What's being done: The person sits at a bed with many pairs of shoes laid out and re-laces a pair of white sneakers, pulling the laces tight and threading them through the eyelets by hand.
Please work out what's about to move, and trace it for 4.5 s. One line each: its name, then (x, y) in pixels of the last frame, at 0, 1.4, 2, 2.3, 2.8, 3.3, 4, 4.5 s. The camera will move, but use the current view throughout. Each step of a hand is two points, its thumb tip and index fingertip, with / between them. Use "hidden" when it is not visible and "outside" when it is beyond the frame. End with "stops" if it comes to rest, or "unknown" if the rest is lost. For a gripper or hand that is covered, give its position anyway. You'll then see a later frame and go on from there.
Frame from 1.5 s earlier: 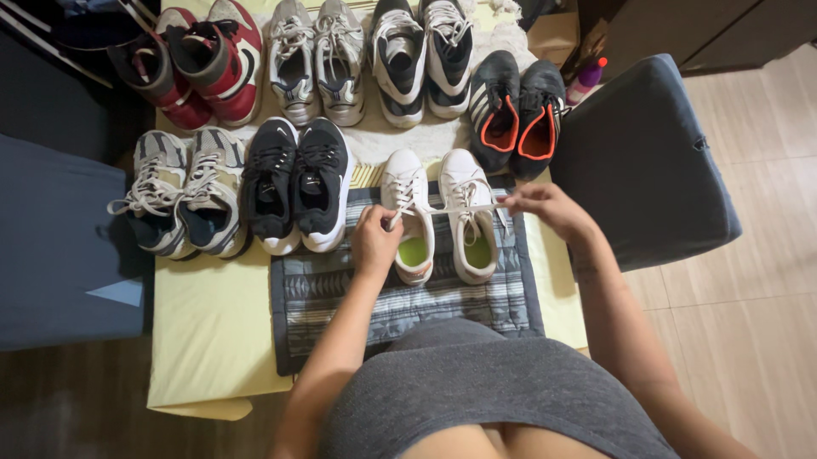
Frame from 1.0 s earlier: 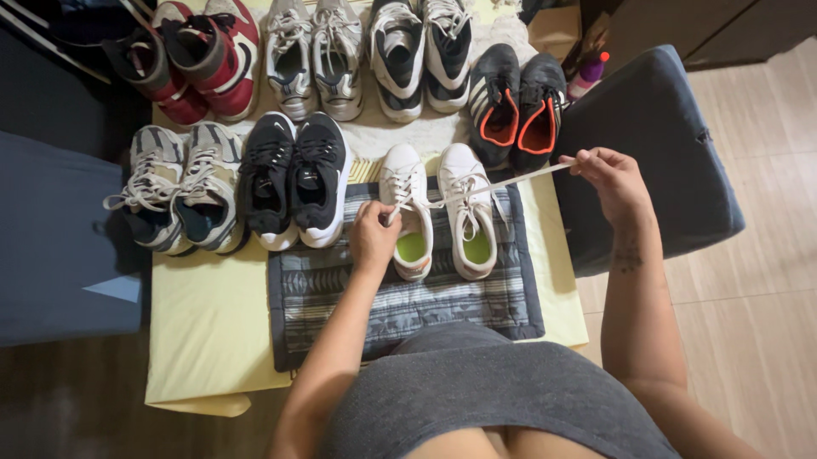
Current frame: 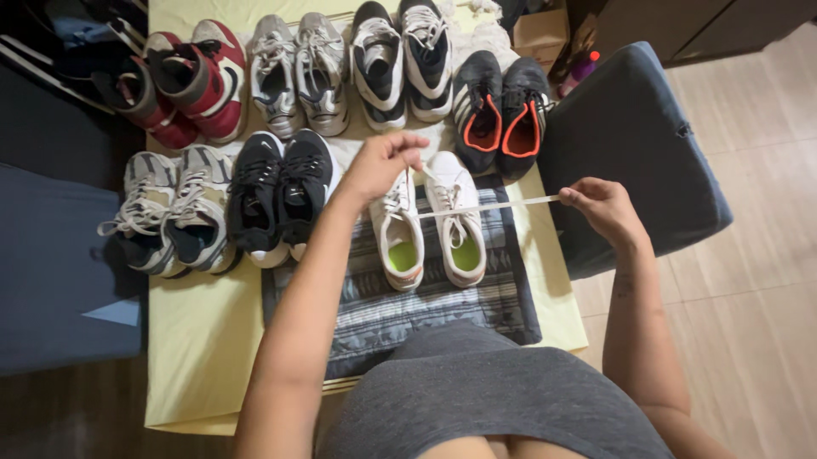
white shoelace: (414, 207) (377, 206) (377, 197) (379, 200) (399, 207) (395, 210) stops
left hand: (416, 157)/(424, 146) (299, 154)/(271, 95) (325, 166)/(324, 130) (349, 183)/(350, 170) (399, 199)/(399, 175) (389, 222)/(380, 210) (388, 228)/(381, 221) (385, 227)/(380, 224)
right hand: (563, 192)/(564, 198) (397, 212)/(388, 209) (377, 185)/(373, 191) (404, 182)/(402, 191) (418, 212)/(415, 204) (410, 213)/(408, 211) (398, 227)/(402, 221) (395, 227)/(400, 226)

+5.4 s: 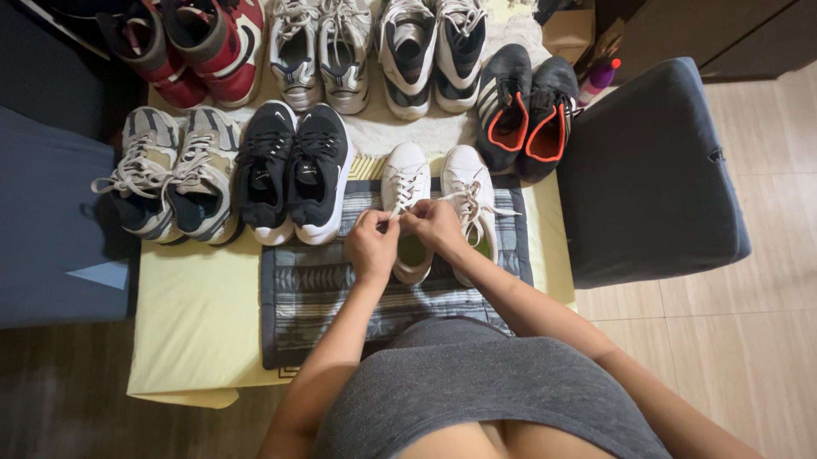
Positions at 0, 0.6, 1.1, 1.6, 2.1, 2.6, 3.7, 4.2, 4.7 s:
left hand: (396, 218)/(388, 216) (389, 212)/(391, 206) (393, 210)/(392, 210) (358, 201)/(356, 204) (319, 202)/(316, 202) (382, 216)/(389, 208) (318, 208)/(326, 212) (361, 214)/(358, 204) (388, 219)/(390, 212)
right hand: (404, 217)/(410, 221) (404, 214)/(405, 218) (403, 217)/(404, 217) (409, 211)/(410, 204) (417, 204)/(417, 199) (414, 198)/(419, 198) (437, 208)/(430, 202) (423, 208)/(430, 203) (421, 214)/(415, 200)

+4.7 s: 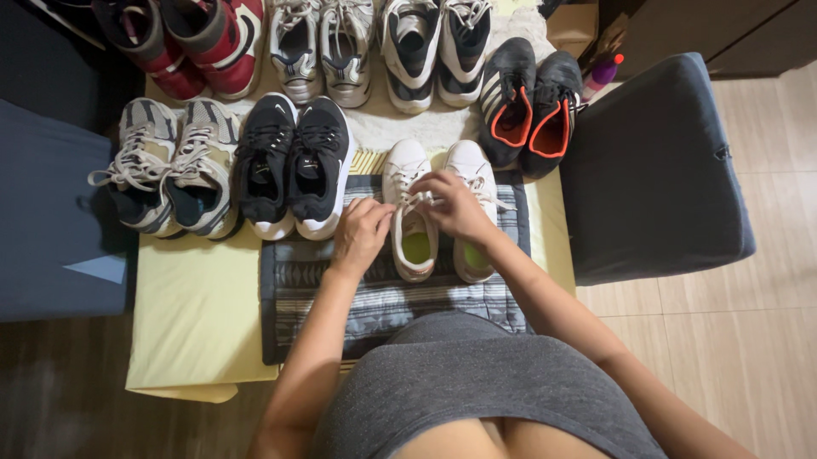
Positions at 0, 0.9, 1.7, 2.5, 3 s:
right hand: (421, 211)/(416, 196) (406, 220)/(406, 208) (405, 214)/(409, 210) (424, 199)/(424, 190) (432, 208)/(438, 202)

